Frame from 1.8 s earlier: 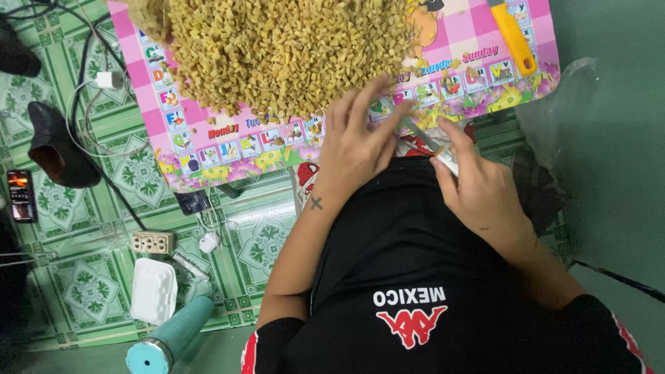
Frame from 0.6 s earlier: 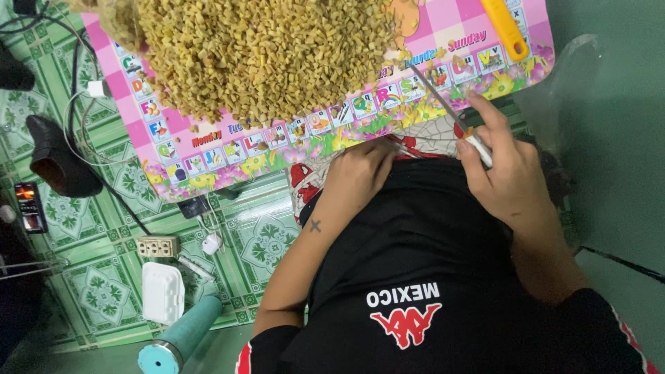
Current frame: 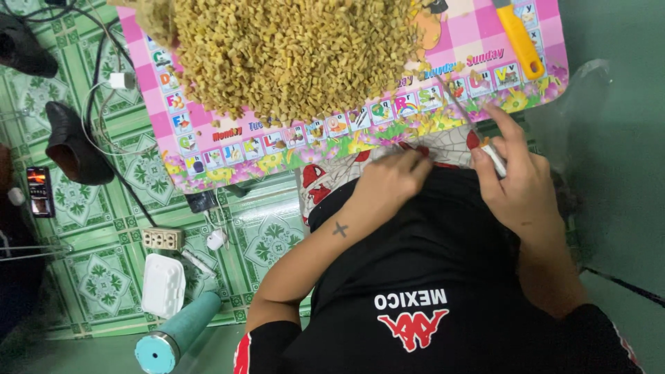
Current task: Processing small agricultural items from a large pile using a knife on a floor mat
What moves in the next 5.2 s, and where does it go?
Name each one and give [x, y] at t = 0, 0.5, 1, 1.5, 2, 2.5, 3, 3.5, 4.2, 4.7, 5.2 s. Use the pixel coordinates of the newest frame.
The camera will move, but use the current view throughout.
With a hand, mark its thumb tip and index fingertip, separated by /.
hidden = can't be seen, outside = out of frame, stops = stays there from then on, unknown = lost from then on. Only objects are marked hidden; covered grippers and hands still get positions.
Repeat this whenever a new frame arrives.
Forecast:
white-handled knife: [472, 127] [486, 126] [525, 112] [525, 110] [530, 115] [532, 117] [530, 113] [516, 123] [492, 140] [502, 137] [465, 75]
left hand: [416, 171]/[425, 156] [404, 135]/[411, 114] [437, 174]/[450, 123] [457, 181]/[469, 102] [469, 131]/[469, 57] [363, 50]/[364, 7] [381, 73]/[320, 15] [397, 12]/outside unknown
right hand: [480, 153]/[493, 106] [491, 151]/[504, 107] [523, 136]/[541, 91] [525, 134]/[541, 90] [528, 136]/[546, 88] [530, 133]/[546, 89] [528, 136]/[541, 89] [514, 139]/[526, 94] [489, 154]/[498, 107] [499, 151]/[513, 104] [479, 106]/[485, 62]

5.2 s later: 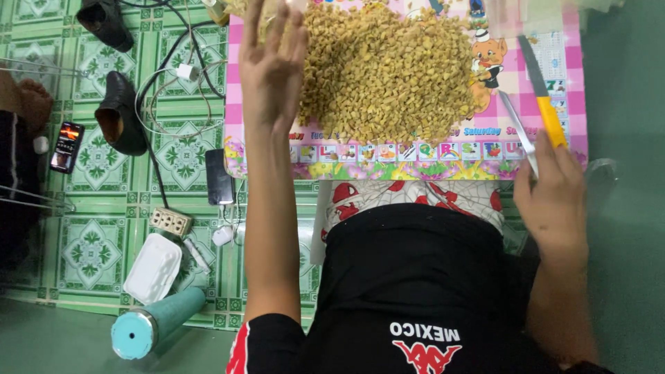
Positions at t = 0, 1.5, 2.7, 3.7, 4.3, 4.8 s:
white-handled knife: [522, 136] [529, 149] [498, 176] [480, 182] [477, 180] [479, 177]
left hand: [291, 52]/outside [443, 168]/[442, 159] [464, 167]/[471, 156] [466, 167]/[464, 163] stops
right hand: [529, 162]/[540, 130] [528, 183]/[546, 142] [495, 213]/[498, 168] [479, 225]/[481, 173] stops

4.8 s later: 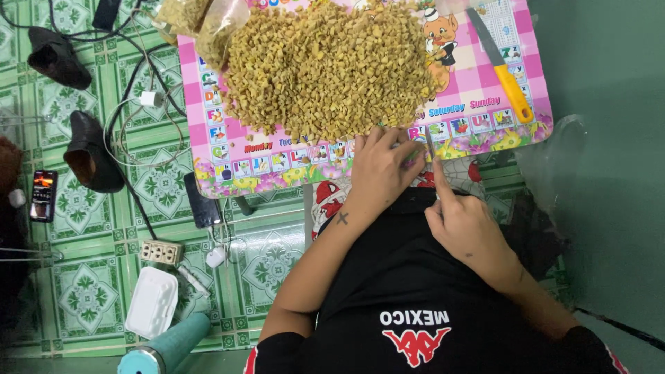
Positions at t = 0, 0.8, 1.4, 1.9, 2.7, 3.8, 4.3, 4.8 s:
white-handled knife: [433, 162] [430, 158] [432, 159] [438, 171] [446, 125] hidden [450, 110] [465, 104]
smartphone with charging cable: [203, 202] [203, 202] [203, 202] [203, 202] [173, 209] [164, 227] [255, 204] [301, 157]
left hand: [423, 158]/[418, 151] [420, 154]/[417, 149] [422, 154]/[418, 147] [422, 154]/[418, 147] [169, 211]/[159, 202] [167, 242]/[157, 221] [267, 245]/[222, 197] [297, 192]/[281, 149]
right hand: [438, 206]/[434, 160] [437, 204]/[433, 157] [440, 209]/[436, 161] [448, 222]/[441, 173] [452, 163]/[453, 128] [491, 136]/[493, 142] [445, 158]/[444, 110] [239, 314]/[211, 296]

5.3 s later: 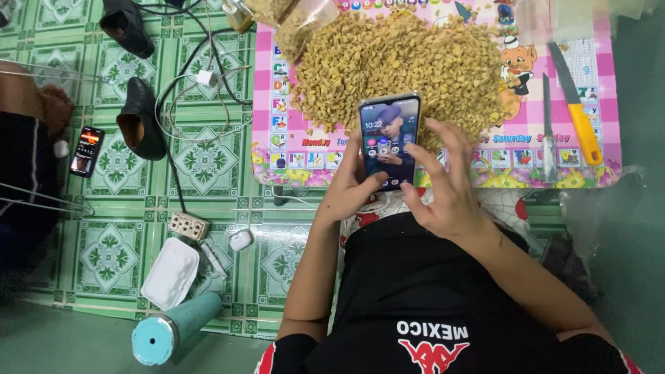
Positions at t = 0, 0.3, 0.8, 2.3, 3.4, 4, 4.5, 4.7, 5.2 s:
left hand: [387, 173]/[373, 115] [384, 170]/[364, 113] [367, 154]/[358, 109] [383, 163]/[380, 117] [375, 161]/[381, 120] [377, 161]/[379, 121] [381, 165]/[384, 120] stops
right hand: [402, 180]/[405, 144] [398, 182]/[399, 146] [390, 191]/[394, 151] [391, 198]/[399, 146] [412, 186]/[405, 158] [411, 175]/[409, 132] [408, 163]/[420, 108] stops

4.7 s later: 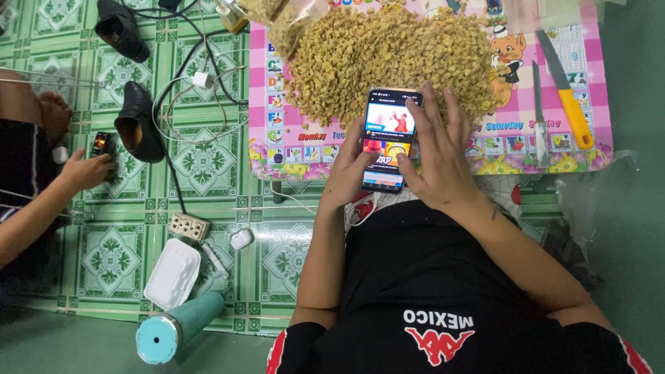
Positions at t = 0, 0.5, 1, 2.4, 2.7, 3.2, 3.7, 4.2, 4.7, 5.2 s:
smartphone with charging cable: [390, 140] [390, 140] [390, 139] [395, 153] stops
left hand: [374, 159]/[378, 116] [374, 158]/[378, 117] [376, 158]/[378, 115] [389, 199]/[362, 117] [388, 205]/[364, 122] [383, 202]/[362, 123] [381, 196]/[363, 122] [381, 192]/[366, 120] [385, 195]/[368, 123] [389, 190]/[369, 123]
right hand: [400, 153]/[408, 99] [399, 152]/[410, 99] [400, 152]/[409, 99] [407, 199]/[418, 131] [408, 201]/[419, 130] [404, 195]/[417, 128] [403, 205]/[420, 131] stops

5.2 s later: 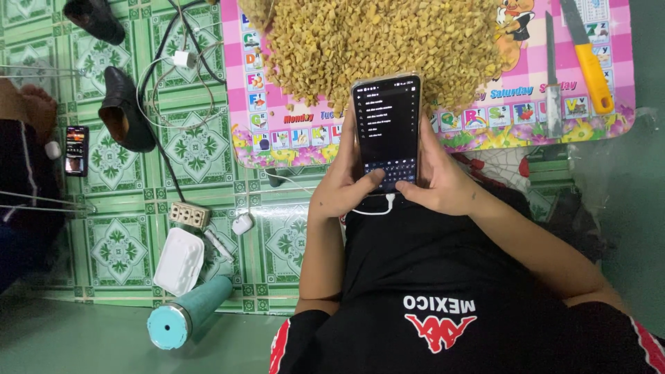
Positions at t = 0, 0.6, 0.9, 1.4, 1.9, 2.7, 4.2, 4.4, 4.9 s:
smartphone with charging cable: [389, 134] [379, 146] [377, 146] [375, 146] [376, 145] [388, 132] [158, 171] [170, 174] [217, 156]
left hand: [380, 175]/[353, 102] [357, 121]/[362, 104] [349, 124]/[362, 98] [346, 141]/[348, 101] [353, 141]/[351, 101] [404, 182]/[350, 118] [216, 181]/[148, 175] [185, 189]/[155, 178] [217, 187]/[194, 158]
right hand: [393, 194]/[412, 110] [385, 202]/[400, 124] [394, 196]/[397, 119] [399, 196]/[394, 118] [392, 197]/[395, 119] [400, 186]/[415, 99] [372, 232]/[339, 201] stops

